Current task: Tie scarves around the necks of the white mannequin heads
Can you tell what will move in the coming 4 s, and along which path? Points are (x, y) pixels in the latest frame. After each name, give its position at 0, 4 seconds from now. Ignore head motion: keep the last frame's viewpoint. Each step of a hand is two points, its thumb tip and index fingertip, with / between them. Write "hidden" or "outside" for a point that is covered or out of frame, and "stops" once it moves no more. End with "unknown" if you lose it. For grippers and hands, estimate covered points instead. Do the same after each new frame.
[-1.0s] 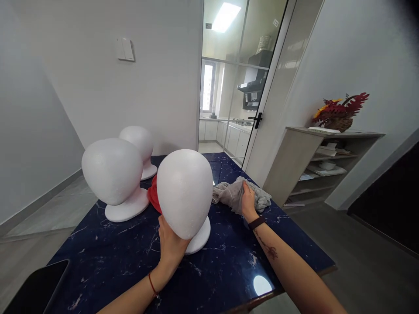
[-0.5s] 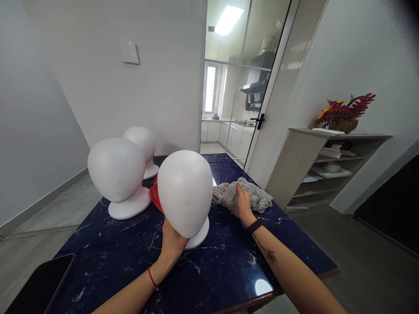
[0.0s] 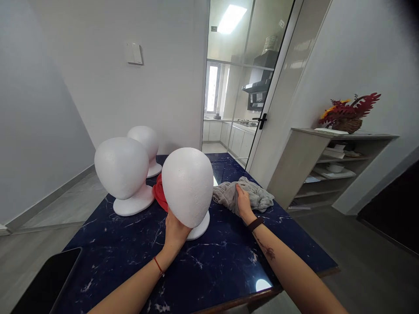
white foam mannequin head: (188, 188) (165, 193)
grey scarf: (240, 196) (227, 228)
left hand: (195, 219)/(181, 200) (172, 230)/(181, 226)
right hand: (237, 184)/(233, 190) (225, 226)/(218, 225)

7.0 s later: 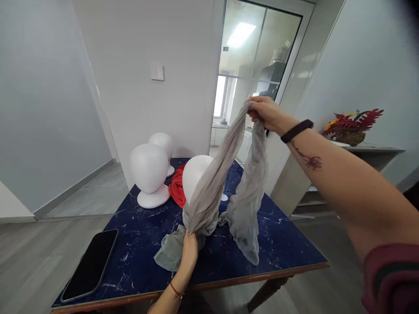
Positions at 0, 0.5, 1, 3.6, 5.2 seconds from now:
grey scarf: (219, 179) (195, 218) (216, 210) (194, 222) (203, 251)

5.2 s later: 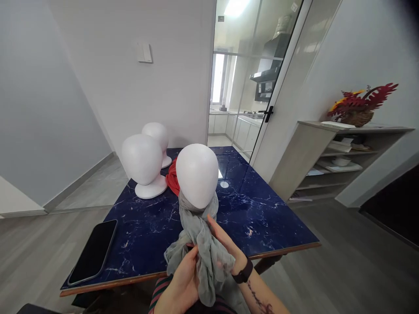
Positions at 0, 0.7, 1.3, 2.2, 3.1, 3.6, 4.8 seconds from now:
grey scarf: (198, 237) (200, 227) (203, 224) (199, 223) (198, 217) (200, 226) (200, 234)
left hand: (207, 242)/(216, 241) (183, 231)/(179, 229) (196, 231)/(204, 221) (196, 223)/(188, 217) (186, 241)/(188, 236) (197, 221)/(198, 225) (177, 218)/(177, 206)

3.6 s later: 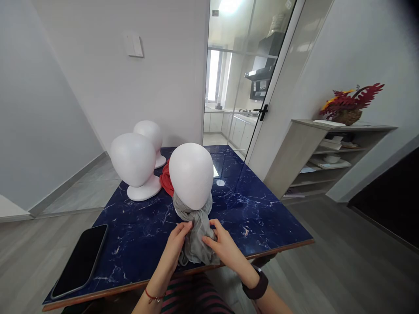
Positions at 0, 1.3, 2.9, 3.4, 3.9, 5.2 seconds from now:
white foam mannequin head: (191, 177) (191, 177) hidden hidden (222, 135) (222, 135)
grey scarf: (195, 229) (195, 237) hidden hidden (220, 160) (220, 160)
coral red scarf: (165, 180) (165, 180) (165, 180) (165, 180) (165, 180) (181, 176)
left hand: (192, 224)/(194, 228) (172, 221)/(171, 208) (210, 208)/(210, 196) unknown
right hand: (201, 237)/(206, 229) (221, 208)/(215, 201) unknown

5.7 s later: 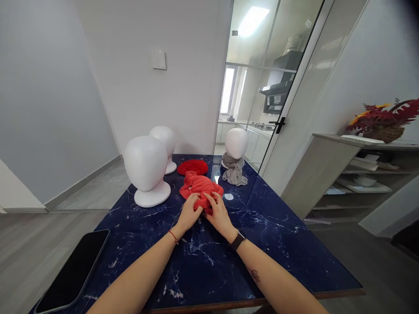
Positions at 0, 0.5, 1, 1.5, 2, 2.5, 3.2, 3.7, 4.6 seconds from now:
coral red scarf: (201, 189) (214, 197) (229, 195) (228, 202) (244, 199) (245, 200) (248, 199) (249, 200) (252, 197)
white foam mannequin head: (146, 167) (146, 167) (146, 167) (146, 167) (146, 165) (145, 166) (179, 174) (186, 177) (189, 179)
left hand: (200, 206)/(203, 204) (199, 206)/(200, 191) (183, 197)/(187, 193) (206, 208)/(207, 195) (160, 193)/(139, 195) (160, 189)/(139, 185) (193, 199)/(167, 191) (199, 202)/(173, 191) (198, 224)/(176, 208)
right hand: (207, 212)/(205, 195) (227, 194)/(223, 192) (257, 185)/(263, 184) (210, 211)/(205, 200) (229, 196)/(227, 199) (227, 199)/(224, 201) (234, 195)/(231, 196) (236, 195)/(233, 195) (235, 200)/(231, 191)

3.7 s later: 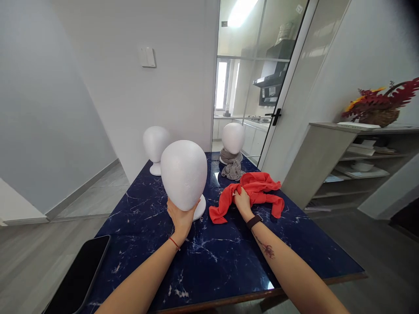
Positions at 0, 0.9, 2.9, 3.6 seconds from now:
coral red scarf: (249, 194) (254, 190) (240, 173) (201, 158)
white foam mannequin head: (184, 176) (187, 178) (196, 166) (196, 166)
left hand: (198, 200)/(171, 191) (199, 222)/(176, 208) (195, 212)/(208, 236) unknown
right hand: (236, 190)/(233, 190) (234, 196)/(230, 187) (280, 128)/(264, 127) (258, 134)/(252, 134)

